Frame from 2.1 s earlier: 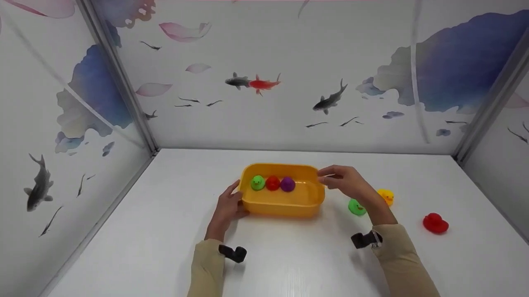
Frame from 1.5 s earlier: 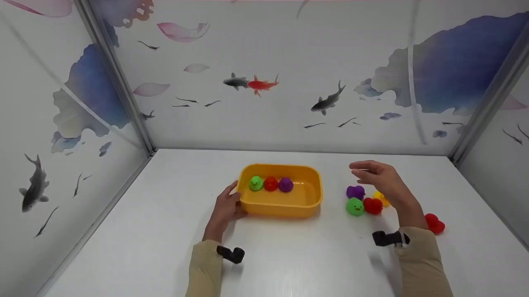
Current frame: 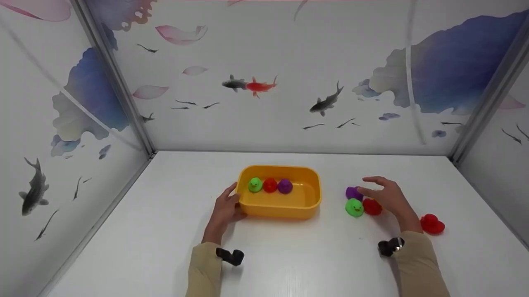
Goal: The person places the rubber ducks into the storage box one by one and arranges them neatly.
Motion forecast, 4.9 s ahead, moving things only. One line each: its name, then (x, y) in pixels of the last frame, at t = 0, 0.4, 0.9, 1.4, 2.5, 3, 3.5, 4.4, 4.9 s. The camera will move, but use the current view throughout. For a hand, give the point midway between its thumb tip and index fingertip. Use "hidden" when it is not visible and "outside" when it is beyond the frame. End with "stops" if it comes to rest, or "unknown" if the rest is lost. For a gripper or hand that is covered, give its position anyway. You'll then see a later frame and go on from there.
purple rubber duck: (354, 193) (354, 193) (354, 193) (355, 187) (342, 178) (330, 179) (316, 176) (303, 181) (303, 183)
right hand: (362, 184) (361, 188) (360, 191) (361, 185) (345, 173) (332, 176) (318, 173) (304, 178) (304, 181)

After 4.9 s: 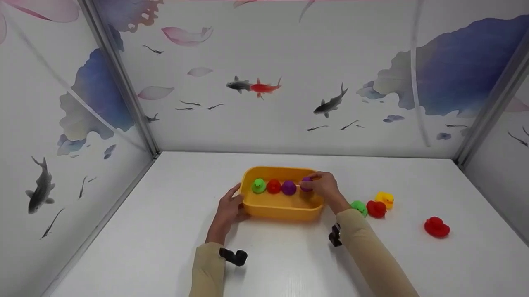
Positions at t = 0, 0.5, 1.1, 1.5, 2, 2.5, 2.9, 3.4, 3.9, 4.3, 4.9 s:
right hand: (308, 182) (307, 185) (307, 185) (310, 181) (328, 183) (361, 174) (385, 174) (388, 187) (387, 195) stops

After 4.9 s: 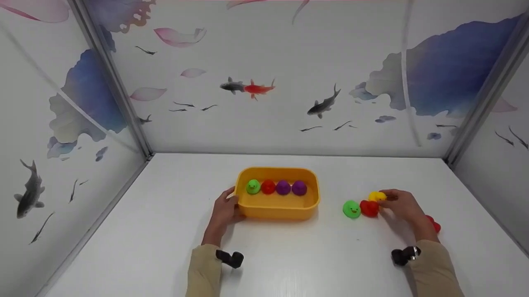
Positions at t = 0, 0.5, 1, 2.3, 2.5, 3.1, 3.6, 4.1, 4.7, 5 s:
yellow rubber duck: (377, 197) (379, 191) (377, 181) (322, 181) (310, 181) (282, 186) (269, 186) (262, 188) (252, 194) (251, 198)
right hand: (381, 198) (383, 190) (379, 177) (324, 180) (313, 180) (285, 186) (271, 184) (264, 187) (254, 193) (253, 197)

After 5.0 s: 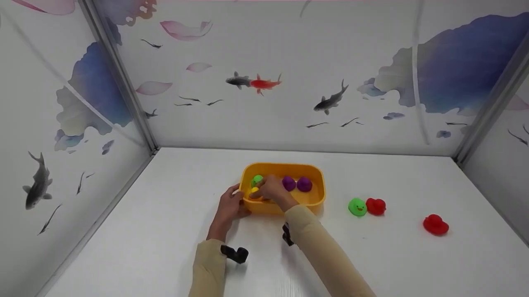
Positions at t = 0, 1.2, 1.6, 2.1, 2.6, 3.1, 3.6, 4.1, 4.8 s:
right hand: (258, 193) (285, 179) (303, 185) (319, 181) (354, 175) (363, 188) (361, 198) (358, 204) (358, 203)

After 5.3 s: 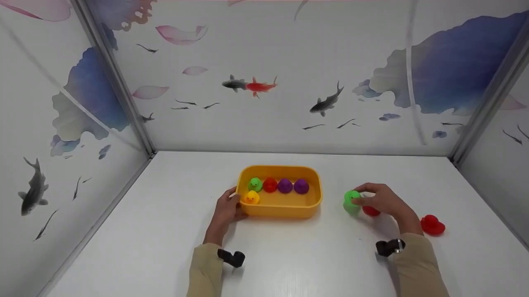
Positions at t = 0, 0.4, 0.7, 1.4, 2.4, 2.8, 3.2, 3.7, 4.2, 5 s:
green rubber duck: (352, 199) (348, 188) (339, 184) (327, 180) (300, 190) (287, 187) (280, 185) (273, 193) (269, 196) (268, 198)
right hand: (354, 196) (349, 187) (341, 183) (328, 178) (303, 187) (290, 185) (282, 184) (275, 192) (271, 195) (272, 196)

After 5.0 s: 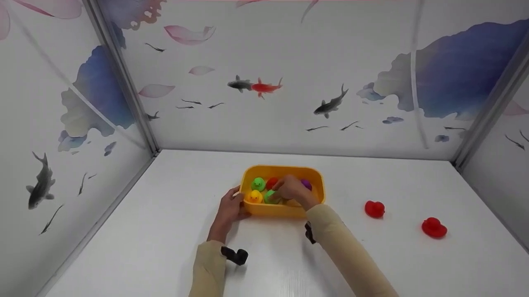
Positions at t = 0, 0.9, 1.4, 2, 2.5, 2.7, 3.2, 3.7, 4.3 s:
right hand: (275, 195) (294, 183) (311, 192) (340, 184) (370, 185) (373, 190) (377, 201) (378, 205) (378, 207)

